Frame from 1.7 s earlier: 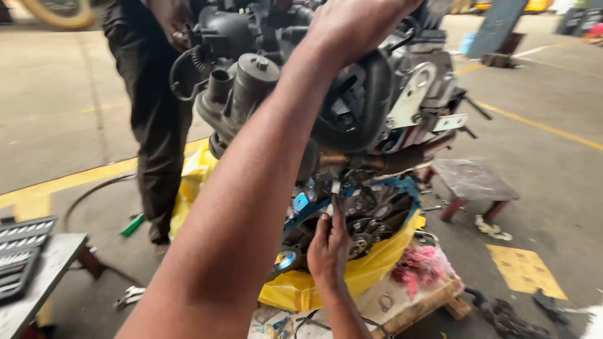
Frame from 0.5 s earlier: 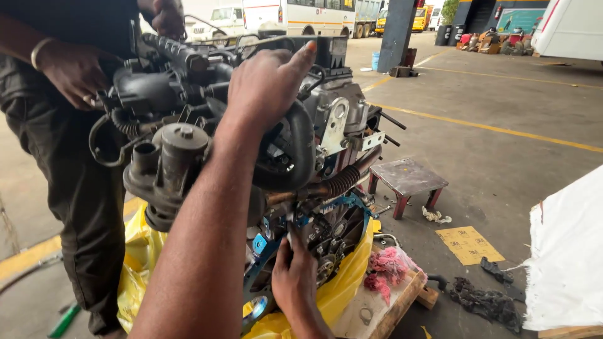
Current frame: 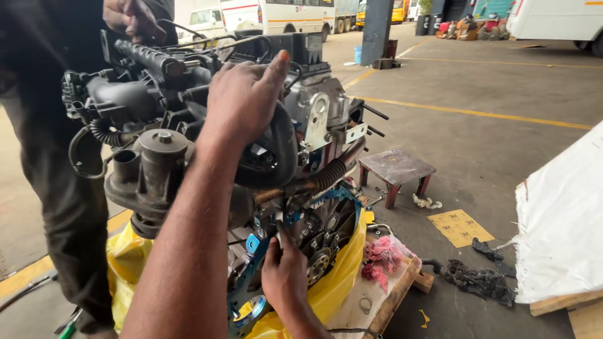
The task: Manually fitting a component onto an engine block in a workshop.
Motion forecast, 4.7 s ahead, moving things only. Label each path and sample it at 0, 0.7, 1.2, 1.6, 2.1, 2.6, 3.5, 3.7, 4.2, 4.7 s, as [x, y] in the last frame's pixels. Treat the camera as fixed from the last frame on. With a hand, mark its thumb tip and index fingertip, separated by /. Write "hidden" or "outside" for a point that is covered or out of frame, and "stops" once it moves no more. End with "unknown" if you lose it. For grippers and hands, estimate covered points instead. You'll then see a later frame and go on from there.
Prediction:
flat metal scraper: [280, 231] [284, 223] [290, 217] [294, 217] [293, 215] [293, 216] [287, 222] stops
left hand: [283, 51]/[277, 93] [284, 51]/[278, 88] [286, 60]/[280, 88] [288, 63]/[280, 83] [285, 62]/[278, 82] [287, 63]/[282, 85] [278, 56]/[273, 85] [276, 52]/[272, 82] [283, 57]/[280, 86] [278, 50]/[274, 85]
right hand: [274, 237]/[279, 224] [278, 225]/[282, 209] [288, 215]/[288, 204] [290, 219]/[285, 209] [289, 220]/[288, 204] [289, 217]/[281, 209] [282, 216]/[283, 204] [285, 217]/[282, 206] [282, 223]/[289, 208] [281, 228]/[287, 215]

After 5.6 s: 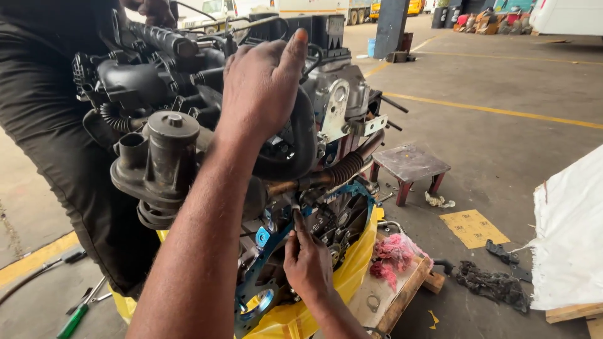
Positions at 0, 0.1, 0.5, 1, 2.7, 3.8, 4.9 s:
flat metal scraper: [297, 222] [298, 225] [294, 211] [299, 227] [314, 244] [315, 220] [315, 219]
left hand: [299, 39]/[291, 78] [299, 37]/[291, 76] [296, 32]/[295, 67] [306, 36]/[299, 46] [361, 172]/[366, 157] [319, 218]/[314, 232] [319, 215]/[312, 234]
right hand: [292, 236]/[297, 212] [293, 237]/[297, 209] [291, 230]/[296, 203] [293, 243]/[297, 219] [309, 254]/[309, 232] [321, 245]/[308, 251] [308, 248]/[314, 234]

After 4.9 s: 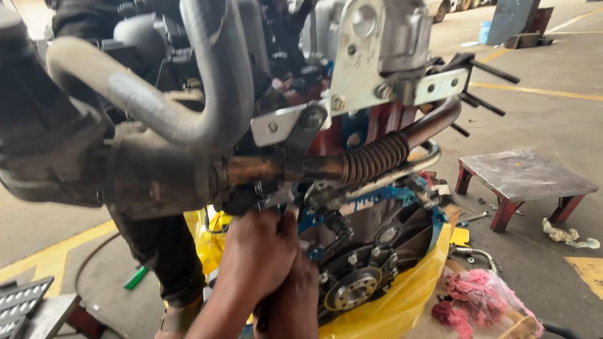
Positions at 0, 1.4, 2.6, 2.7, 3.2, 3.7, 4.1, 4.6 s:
right hand: [255, 261]/[272, 241] [257, 272]/[270, 252] [263, 289]/[271, 257] [260, 283]/[271, 257] [271, 266]/[277, 252] [281, 256]/[265, 269] [296, 245]/[281, 262] [284, 250]/[269, 262]

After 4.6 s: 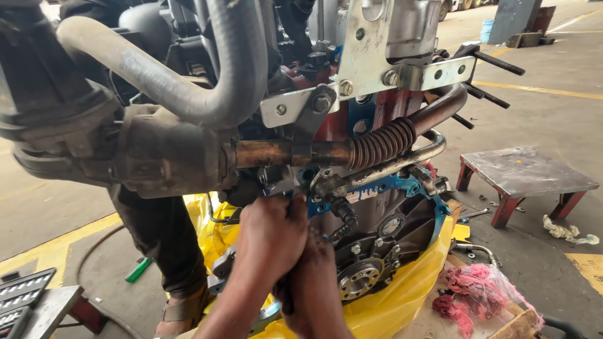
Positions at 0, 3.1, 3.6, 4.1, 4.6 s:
flat metal scraper: [294, 207] [255, 221] [264, 218] [267, 220] [272, 217]
right hand: [292, 235]/[277, 247] [318, 231]/[310, 243] [297, 226]/[343, 264] [302, 230]/[357, 281] [262, 229]/[276, 198]

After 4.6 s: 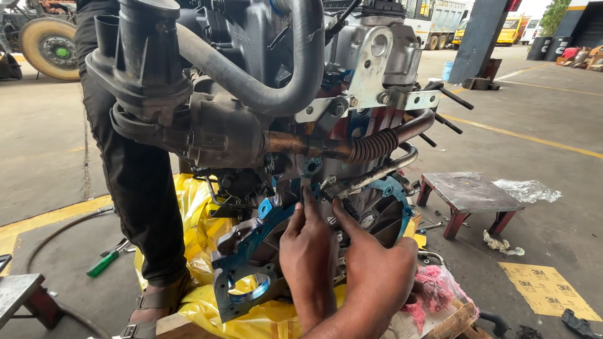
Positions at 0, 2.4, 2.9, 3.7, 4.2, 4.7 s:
flat metal scraper: [305, 198] [316, 197] [318, 180] [317, 191] [320, 192] [325, 186]
right hand: [299, 206]/[308, 183] [356, 236]/[368, 228] [366, 251]/[357, 220] [309, 215]/[324, 187] [301, 219]/[324, 186] [307, 217]/[329, 187]

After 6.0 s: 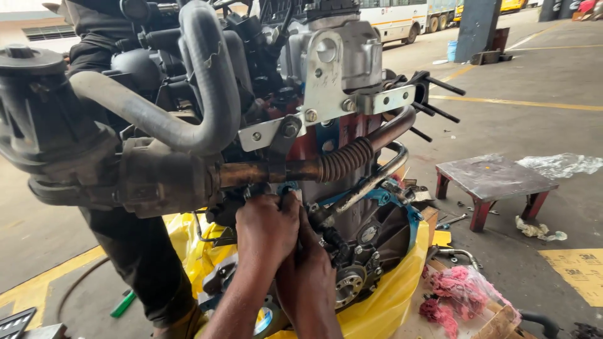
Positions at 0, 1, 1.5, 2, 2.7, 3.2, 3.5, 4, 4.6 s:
flat metal scraper: [297, 200] [295, 200] [343, 252] [389, 303] [309, 273] [242, 241] [238, 233] [233, 229] [237, 225]
left hand: [294, 190]/[287, 211] [293, 192]/[285, 209] [272, 311]/[269, 302] unknown

